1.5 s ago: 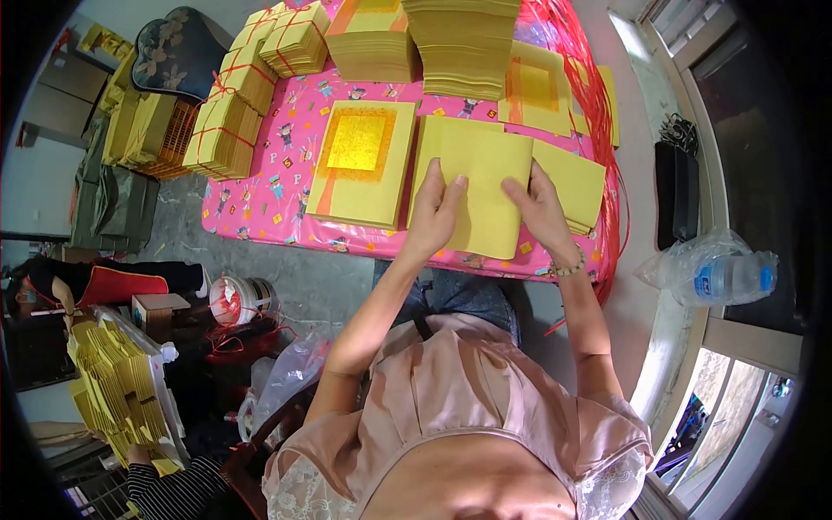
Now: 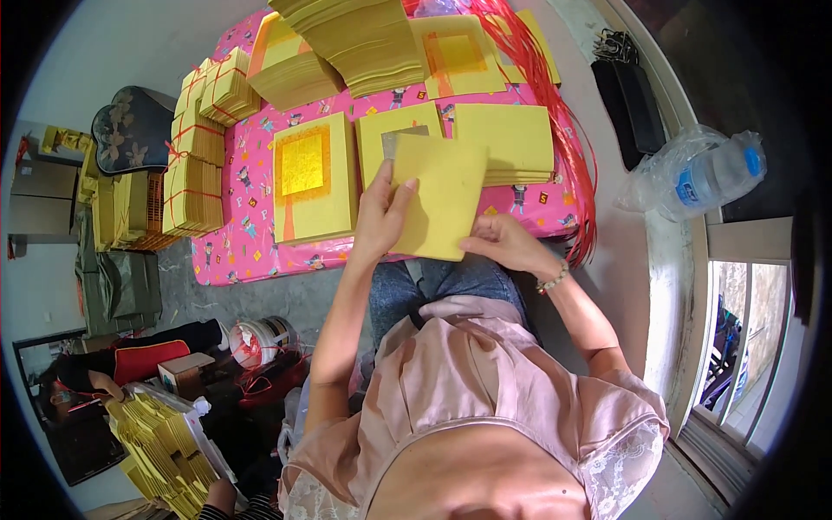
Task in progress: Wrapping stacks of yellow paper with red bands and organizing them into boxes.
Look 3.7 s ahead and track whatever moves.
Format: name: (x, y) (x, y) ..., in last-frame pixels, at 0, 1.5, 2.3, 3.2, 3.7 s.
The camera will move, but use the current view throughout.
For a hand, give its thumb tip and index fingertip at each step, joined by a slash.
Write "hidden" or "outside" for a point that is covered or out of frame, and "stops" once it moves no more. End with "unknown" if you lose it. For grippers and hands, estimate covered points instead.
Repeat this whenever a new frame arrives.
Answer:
folded yellow paper bundle: (435, 195) (500, 145) (485, 142) stops
left hand: (412, 178)/(409, 161) (470, 132)/(451, 112) (409, 215)/(405, 196) (409, 219)/(411, 211) (411, 217)/(410, 212)
right hand: (461, 236)/(457, 237) (540, 158)/(555, 147) (465, 164)/(463, 131) (449, 218)/(447, 206) (449, 215)/(449, 206)

